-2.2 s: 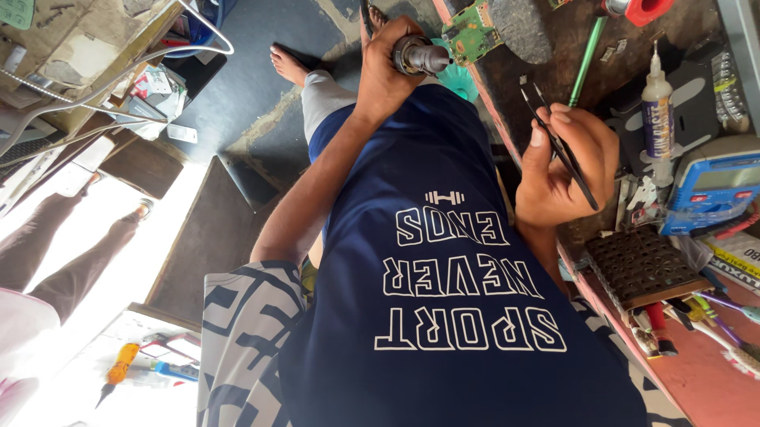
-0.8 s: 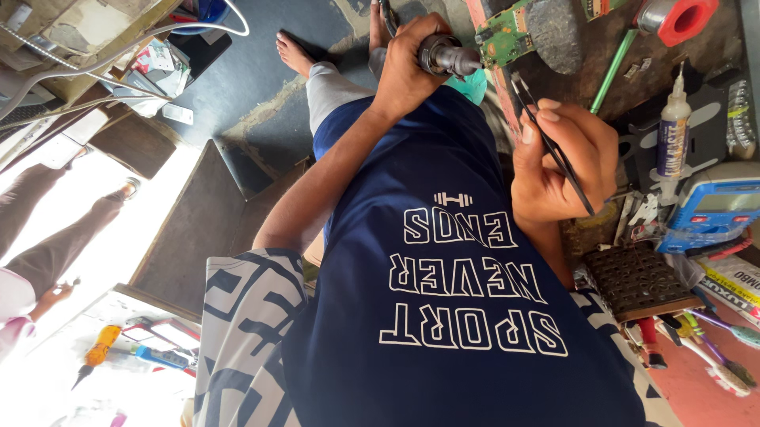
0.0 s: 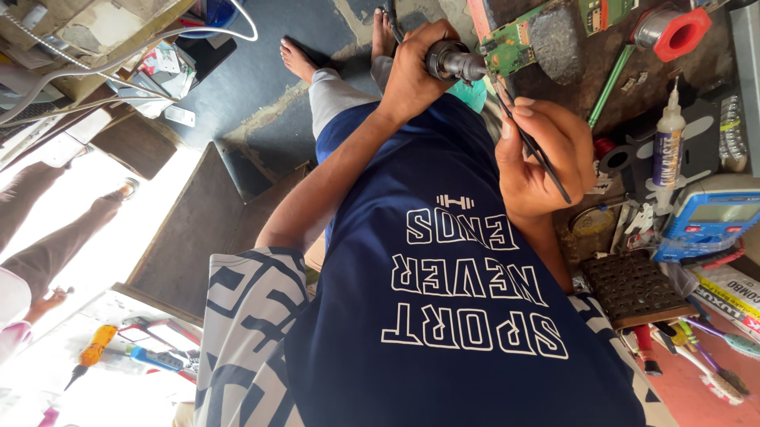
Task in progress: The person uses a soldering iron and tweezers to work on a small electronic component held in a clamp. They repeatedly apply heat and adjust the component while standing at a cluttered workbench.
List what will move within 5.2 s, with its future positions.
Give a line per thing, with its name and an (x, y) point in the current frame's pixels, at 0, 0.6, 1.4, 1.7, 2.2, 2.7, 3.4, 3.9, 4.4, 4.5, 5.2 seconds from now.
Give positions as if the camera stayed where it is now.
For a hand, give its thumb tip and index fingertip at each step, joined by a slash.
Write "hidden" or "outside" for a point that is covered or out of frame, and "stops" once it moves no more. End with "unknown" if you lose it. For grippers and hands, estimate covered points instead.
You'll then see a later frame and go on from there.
hot air soldering gun: (454, 63) (454, 60) (453, 60) (453, 59) (454, 61) (453, 60) (449, 65) (447, 71) stops

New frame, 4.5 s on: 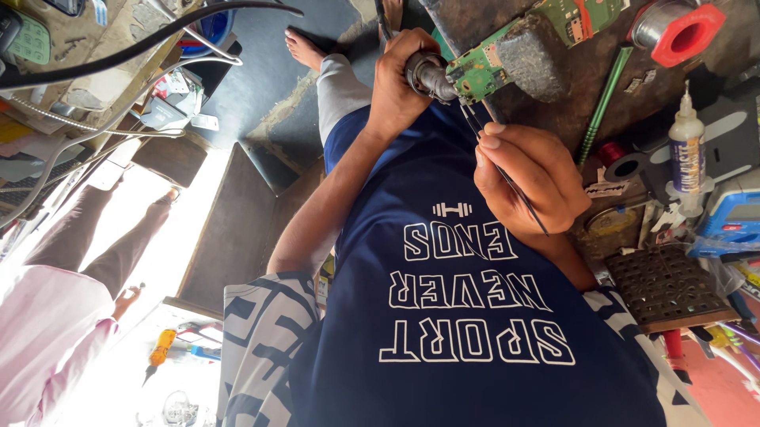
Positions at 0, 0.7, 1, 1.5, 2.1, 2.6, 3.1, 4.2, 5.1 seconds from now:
right hand: (480, 143)/(491, 136) (481, 145)/(490, 137) (480, 143)/(488, 137) (480, 144)/(489, 138) (479, 145)/(487, 140) (480, 152)/(486, 147) (483, 156)/(485, 153) (480, 150)/(487, 145) (481, 153)/(486, 146)

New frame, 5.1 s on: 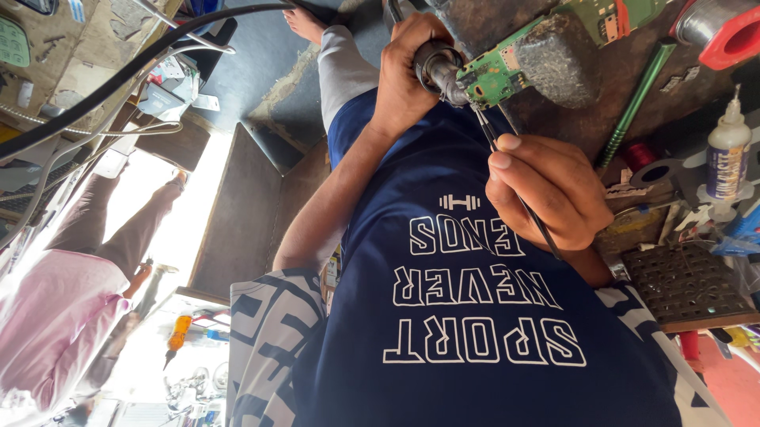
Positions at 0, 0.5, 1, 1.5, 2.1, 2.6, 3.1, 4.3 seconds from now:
black metal tweezers: (514, 184) (513, 184) (513, 191) (513, 190) (514, 180) (514, 177) (512, 172) (506, 169)
hot air soldering gun: (441, 69) (440, 68) (433, 72) (429, 77) (434, 81) (432, 85) (429, 88) (423, 102)
left hand: (461, 63)/(445, 48) (462, 63)/(448, 45) (461, 72)/(448, 34) (456, 71)/(446, 37) (459, 69)/(447, 39) (455, 75)/(444, 49) (453, 75)/(444, 54) (447, 94)/(428, 56)

